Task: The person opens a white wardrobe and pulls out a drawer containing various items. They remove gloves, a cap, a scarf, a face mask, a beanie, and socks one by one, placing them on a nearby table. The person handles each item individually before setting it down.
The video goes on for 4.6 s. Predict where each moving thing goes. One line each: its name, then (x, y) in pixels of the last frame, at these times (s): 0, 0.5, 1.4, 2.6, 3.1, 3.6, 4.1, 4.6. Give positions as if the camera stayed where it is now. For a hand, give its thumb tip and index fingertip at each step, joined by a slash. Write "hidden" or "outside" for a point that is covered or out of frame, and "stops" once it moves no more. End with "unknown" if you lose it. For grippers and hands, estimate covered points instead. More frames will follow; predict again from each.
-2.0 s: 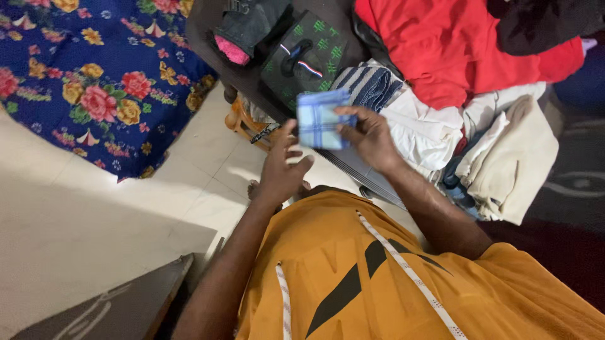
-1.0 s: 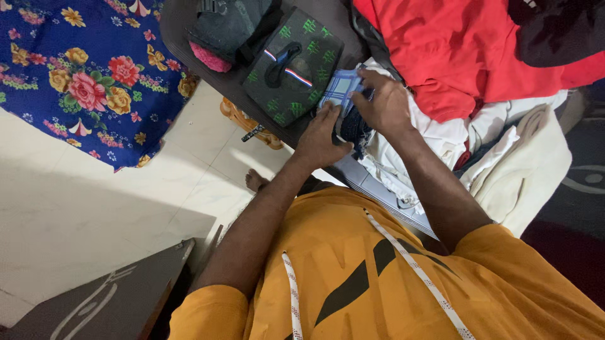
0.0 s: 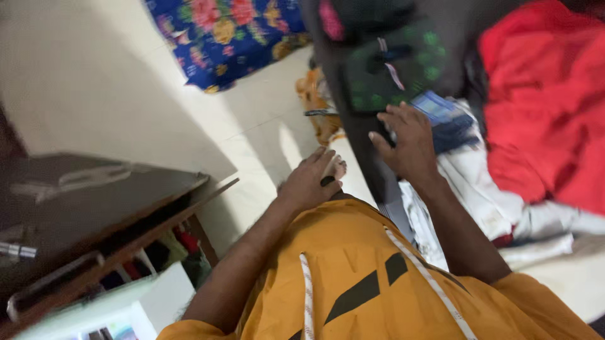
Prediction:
folded beige cloth: hidden outside outside outside outside outside (179, 317) (250, 220)
left hand: (339, 186)/(332, 151) (241, 264)/(215, 235) outside outside outside outside outside (211, 235)/(219, 212)
right hand: (373, 138)/(381, 117) (231, 240)/(215, 223) outside outside outside outside (162, 328)/(154, 299) (262, 213)/(247, 176)

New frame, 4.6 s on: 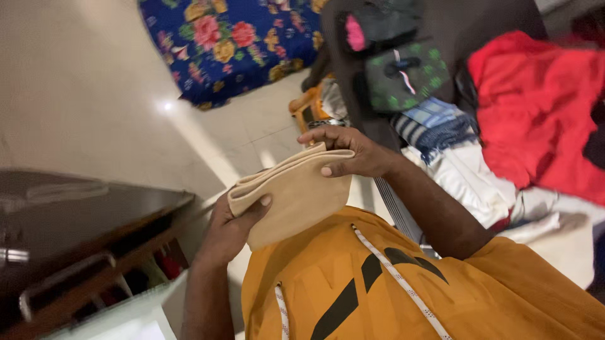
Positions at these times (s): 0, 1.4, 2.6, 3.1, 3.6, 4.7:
folded beige cloth: (293, 194) (415, 72) stops
left hand: (268, 198)/(270, 179) (387, 79)/(388, 58) (332, 149)/(328, 126) (282, 229)/(266, 204) outside outside
right hand: (322, 173)/(301, 143) (419, 85)/(422, 79) (360, 116)/(362, 93) (276, 202)/(263, 183) outside outside

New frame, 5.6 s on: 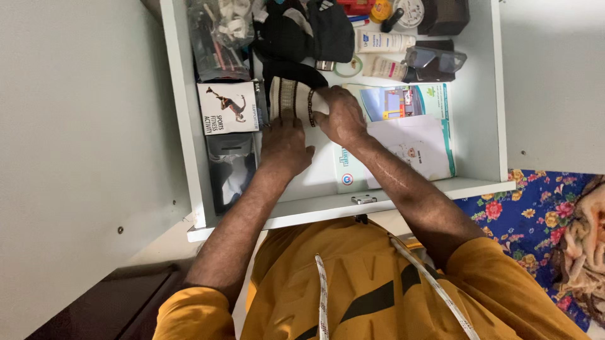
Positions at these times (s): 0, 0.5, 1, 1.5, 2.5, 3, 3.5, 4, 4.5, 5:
cream striped knit cap: (295, 101) (345, 130) (459, 174) (579, 271) outside outside outside outside outside outside
left hand: (312, 150)/(295, 120) (335, 128)/(332, 106) (467, 167)/(465, 160) (604, 294)/outside outside outside outside outside outside outside
right hand: (316, 117)/(319, 89) (366, 141)/(369, 134) (495, 195)/(491, 185) outside outside outside outside outside outside outside

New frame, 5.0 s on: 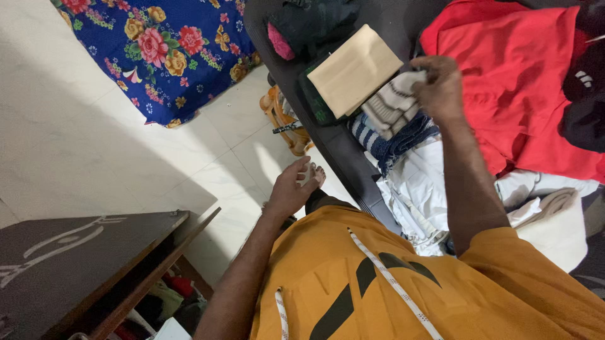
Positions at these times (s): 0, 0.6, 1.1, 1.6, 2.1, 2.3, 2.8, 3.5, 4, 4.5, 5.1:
cream striped knit cap: (393, 103) (410, 27) (400, 45) (406, 61) stops
left hand: (320, 178)/(307, 157) (323, 173)/(313, 151) (325, 178)/(312, 157) (295, 212)/(281, 189) outside outside outside outside outside outside outside
right hand: (418, 88)/(417, 68) (434, 37)/(434, 39) (408, 71)/(401, 57) (411, 58)/(404, 51) outside outside outside outside outside outside outside

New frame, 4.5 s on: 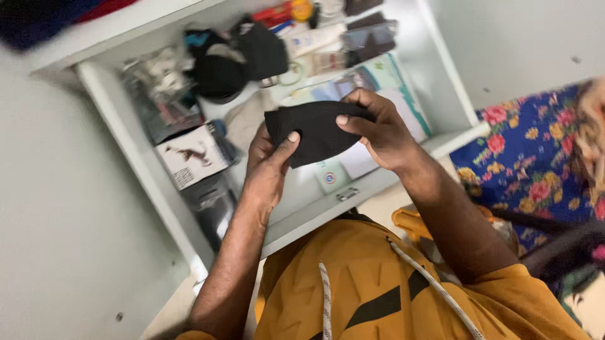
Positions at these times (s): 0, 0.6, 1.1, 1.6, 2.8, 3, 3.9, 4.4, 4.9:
black skull cap: (315, 132) (535, 212) outside outside outside outside hidden hidden hidden
left hand: (295, 136)/(289, 113) (529, 193)/(530, 193) outside outside outside outside outside (543, 229)/(555, 198) (424, 185)/(418, 153)
right hand: (339, 122)/(339, 112) (563, 221)/(558, 196) (604, 283)/outside outside outside outside outside (556, 221)/(563, 200) (447, 173)/(445, 150)

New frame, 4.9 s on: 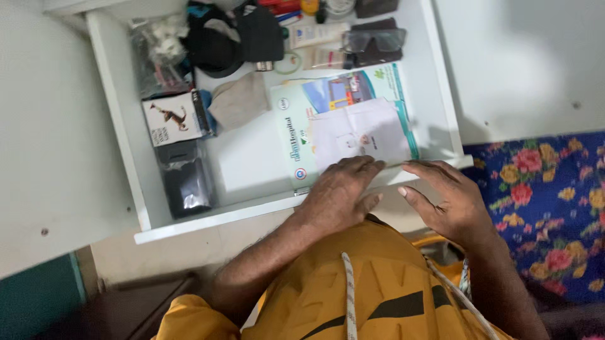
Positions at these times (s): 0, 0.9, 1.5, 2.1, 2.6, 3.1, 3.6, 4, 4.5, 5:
white face mask: (238, 100) (238, 100) (236, 102) (239, 110) (454, 210) (602, 334) outside outside outside outside
left hand: (378, 199)/(380, 164) (253, 165)/(237, 137) (235, 158)/(223, 128) (247, 115)/(225, 88) (443, 210)/(448, 175) (580, 305)/(561, 288) outside outside outside outside
right hand: (402, 192)/(406, 167) (264, 133)/(244, 110) (254, 118)/(239, 106) (270, 121)/(261, 104) (440, 235)/(455, 211) (548, 339)/(604, 325) outside outside outside outside

